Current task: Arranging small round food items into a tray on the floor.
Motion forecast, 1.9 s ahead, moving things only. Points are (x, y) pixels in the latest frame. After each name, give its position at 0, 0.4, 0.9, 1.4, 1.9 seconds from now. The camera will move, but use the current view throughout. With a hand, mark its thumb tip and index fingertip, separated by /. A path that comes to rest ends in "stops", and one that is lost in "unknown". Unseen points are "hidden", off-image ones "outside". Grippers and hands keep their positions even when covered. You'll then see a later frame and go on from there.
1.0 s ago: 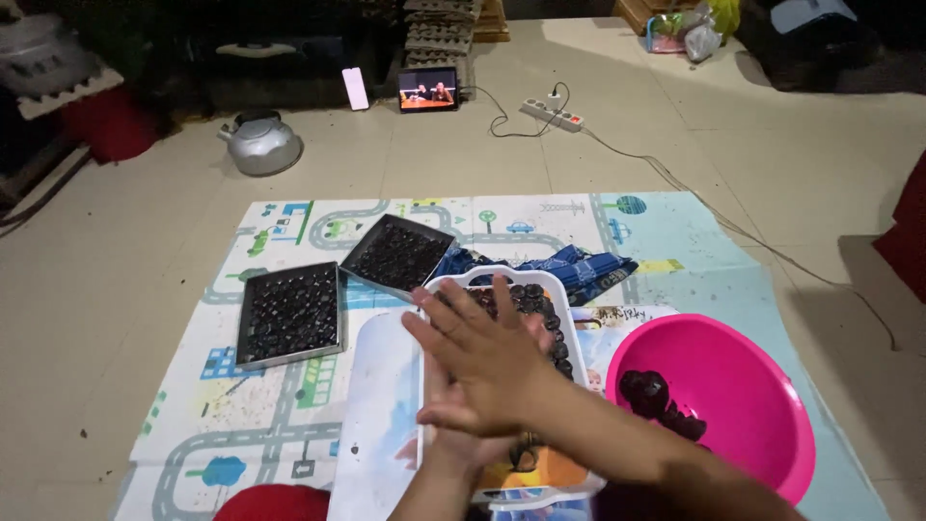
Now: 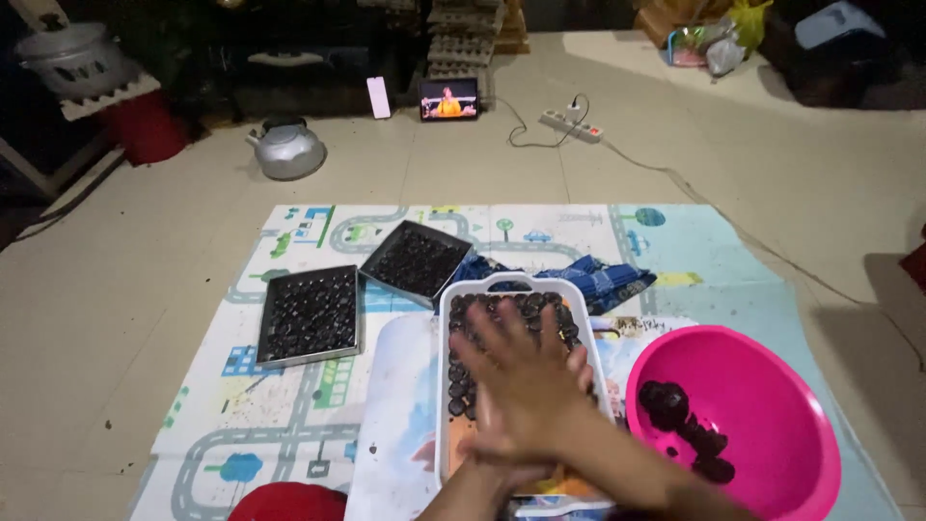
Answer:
left hand: (491, 353)/(530, 316) (407, 375)/(495, 330) (516, 364)/(534, 372) (512, 375)/(523, 362) (510, 375)/(511, 371)
right hand: (454, 486)/(437, 375) (487, 419)/(479, 364) (520, 390)/(521, 370) (517, 385)/(521, 351) (514, 384)/(515, 359)

